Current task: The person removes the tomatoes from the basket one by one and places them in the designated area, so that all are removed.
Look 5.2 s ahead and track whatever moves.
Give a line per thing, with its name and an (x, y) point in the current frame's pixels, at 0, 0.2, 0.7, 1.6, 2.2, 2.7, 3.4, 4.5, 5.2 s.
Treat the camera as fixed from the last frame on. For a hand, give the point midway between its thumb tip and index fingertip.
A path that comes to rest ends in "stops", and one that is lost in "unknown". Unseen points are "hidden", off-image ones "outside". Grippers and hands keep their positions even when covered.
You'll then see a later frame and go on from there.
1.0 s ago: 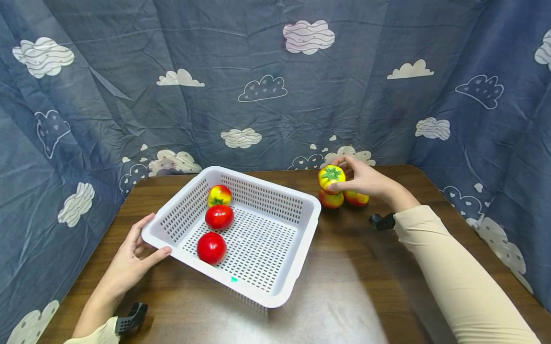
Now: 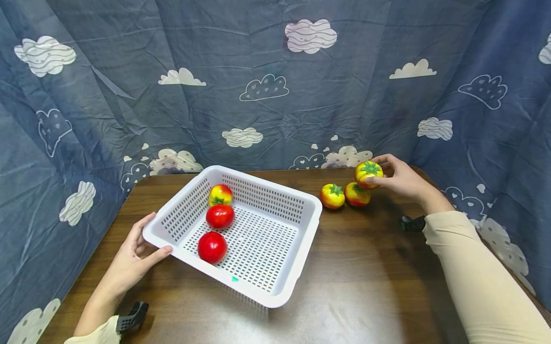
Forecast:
red and yellow tomato: (369, 174) (375, 177) (386, 185) (384, 198) stops
right hand: (376, 170) (382, 172) (394, 179) (393, 192) (392, 192) (392, 192) (394, 183) (336, 168) (285, 180)

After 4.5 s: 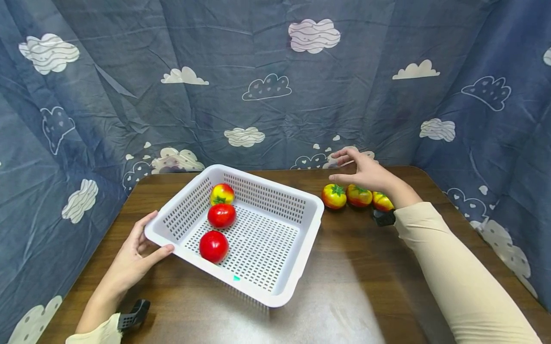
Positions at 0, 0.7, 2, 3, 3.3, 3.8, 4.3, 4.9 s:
right hand: (338, 168) (287, 179) (226, 231) (222, 248) (221, 247) (220, 248) (218, 249) (221, 245)

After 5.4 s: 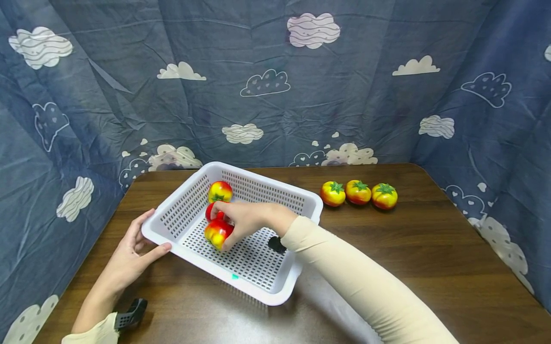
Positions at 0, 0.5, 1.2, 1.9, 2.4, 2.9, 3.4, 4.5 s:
red and yellow tomato: (219, 234) (232, 223) (246, 209) (262, 204) (272, 200) (287, 195) (299, 192) (323, 191)
right hand: (227, 233) (239, 224) (254, 209) (270, 203) (278, 199) (294, 195) (307, 192) (331, 190)

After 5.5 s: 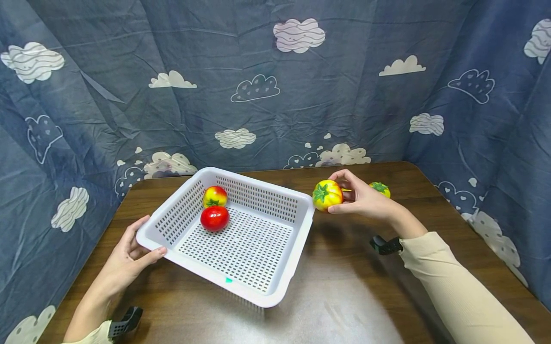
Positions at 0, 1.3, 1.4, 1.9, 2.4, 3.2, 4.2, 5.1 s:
red and yellow tomato: (327, 195) (334, 215) (333, 217) (332, 220) (332, 220) (333, 220) (336, 221) (331, 221)
right hand: (336, 195) (342, 212) (341, 214) (342, 218) (343, 218) (344, 217) (346, 213) (347, 197)

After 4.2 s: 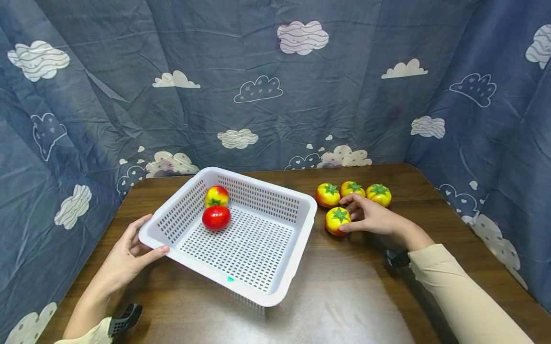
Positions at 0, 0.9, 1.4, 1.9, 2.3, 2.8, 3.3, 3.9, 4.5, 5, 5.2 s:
red and yellow tomato: (216, 218) (216, 218) (216, 218) (216, 218) (216, 218) (216, 218) (216, 218) (214, 218) (213, 223) (215, 227) (216, 231)
right hand: (347, 214) (349, 198) (333, 184) (297, 178) (268, 182) (244, 195) (229, 209) (223, 218) (223, 224) (226, 228) (228, 229)

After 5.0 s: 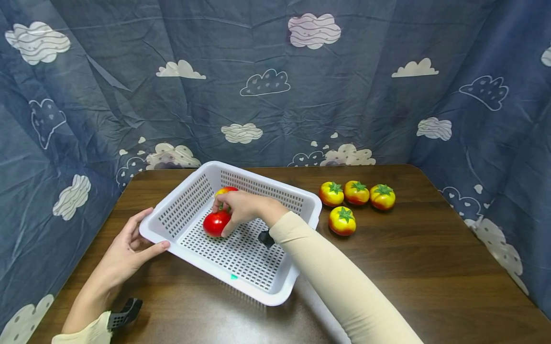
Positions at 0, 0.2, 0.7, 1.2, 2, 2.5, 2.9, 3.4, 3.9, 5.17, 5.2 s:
red and yellow tomato: (217, 224) (218, 227) (218, 229) (218, 232) (219, 231) (215, 230) (212, 224) (219, 217) (229, 209) (261, 195) (261, 195)
right hand: (229, 224) (231, 226) (230, 228) (230, 231) (230, 231) (225, 226) (222, 221) (230, 212) (240, 205) (273, 190) (274, 190)

